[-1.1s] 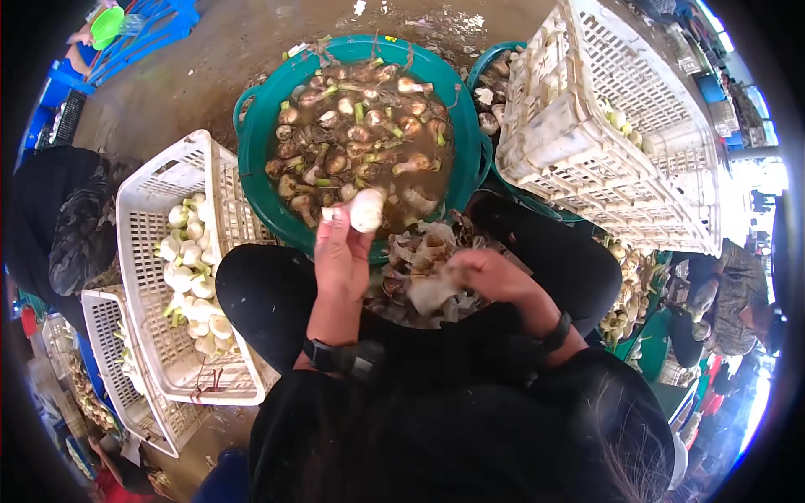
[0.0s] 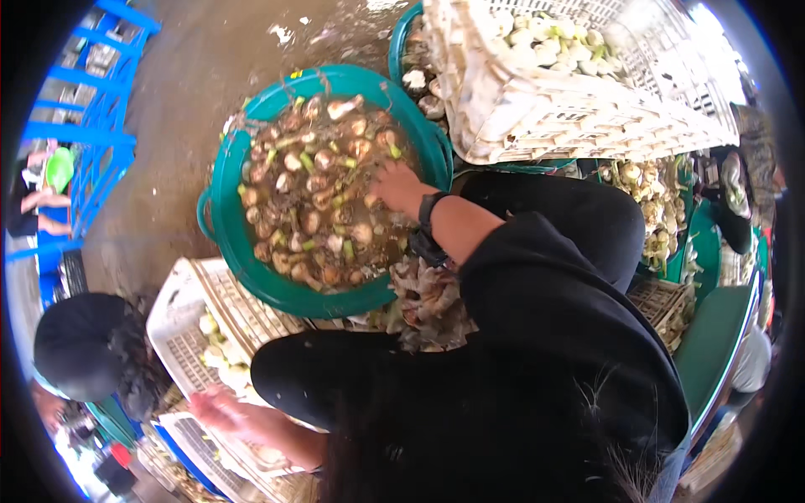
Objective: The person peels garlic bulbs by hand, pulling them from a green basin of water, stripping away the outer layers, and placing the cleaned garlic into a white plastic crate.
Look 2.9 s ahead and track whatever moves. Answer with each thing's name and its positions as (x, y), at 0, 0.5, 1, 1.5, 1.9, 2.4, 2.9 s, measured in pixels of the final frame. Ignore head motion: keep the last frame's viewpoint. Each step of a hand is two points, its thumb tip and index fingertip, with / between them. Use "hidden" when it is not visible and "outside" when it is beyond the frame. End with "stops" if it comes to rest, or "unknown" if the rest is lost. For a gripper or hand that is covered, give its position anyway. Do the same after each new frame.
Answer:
garlic bulb with short stem: hidden (343, 289) (360, 291) (367, 287) (320, 291) (324, 301) (319, 304)
left hand: (213, 388)/(203, 389) (329, 259)/(339, 256) (353, 270)/(356, 257) (360, 303)/(360, 269) (295, 299)/(304, 286) (301, 296)/(303, 298) (279, 297)/(297, 289)
right hand: (374, 207)/(371, 199) (377, 282)/(384, 276) (374, 272)/(386, 279) (372, 264)/(370, 274) (443, 295)/(438, 287) (401, 319)/(396, 318) (421, 315)/(414, 314)

